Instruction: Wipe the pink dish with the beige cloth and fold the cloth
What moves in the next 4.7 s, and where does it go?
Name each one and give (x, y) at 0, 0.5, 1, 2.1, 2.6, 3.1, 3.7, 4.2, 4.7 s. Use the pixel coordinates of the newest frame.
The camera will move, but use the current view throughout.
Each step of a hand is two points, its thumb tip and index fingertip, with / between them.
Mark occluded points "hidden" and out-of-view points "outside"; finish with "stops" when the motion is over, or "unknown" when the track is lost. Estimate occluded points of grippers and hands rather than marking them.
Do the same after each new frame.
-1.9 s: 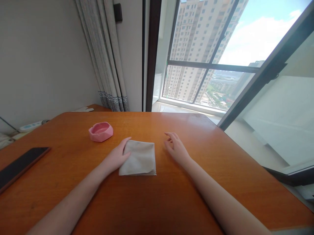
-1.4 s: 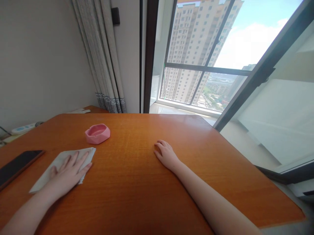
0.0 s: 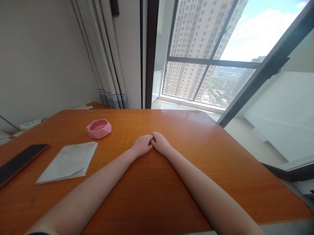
pink faceted dish: (99, 129) (99, 129) (100, 127) (146, 137) (146, 138) (146, 138) (146, 138) (144, 136) (143, 132)
beige cloth: (69, 162) (69, 162) (69, 162) (69, 162) (94, 151) (124, 138) (170, 118) (149, 139) (149, 138)
left hand: (152, 143)/(155, 140) (143, 132)/(146, 130) (110, 132)/(104, 130) (142, 145)/(146, 134) unknown
right hand: (152, 139)/(148, 138) (151, 135)/(150, 138) (151, 133)/(150, 138) (155, 130)/(152, 129) (156, 129)/(152, 129) (152, 129)/(147, 127) (160, 128)/(159, 125) (148, 148)/(146, 144) (148, 141)/(148, 144)

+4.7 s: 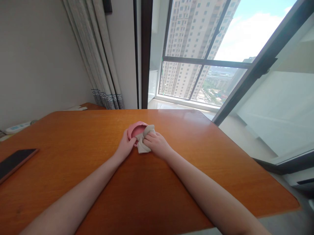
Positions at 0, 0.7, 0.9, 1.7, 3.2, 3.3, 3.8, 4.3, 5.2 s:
left hand: (138, 137)/(136, 131) (134, 137)/(135, 132) (137, 137)/(133, 130) (136, 137)/(133, 132) (138, 136)/(131, 127) (139, 137)/(132, 128) (138, 137)/(129, 126) (139, 137)/(128, 124) (136, 137)/(134, 127)

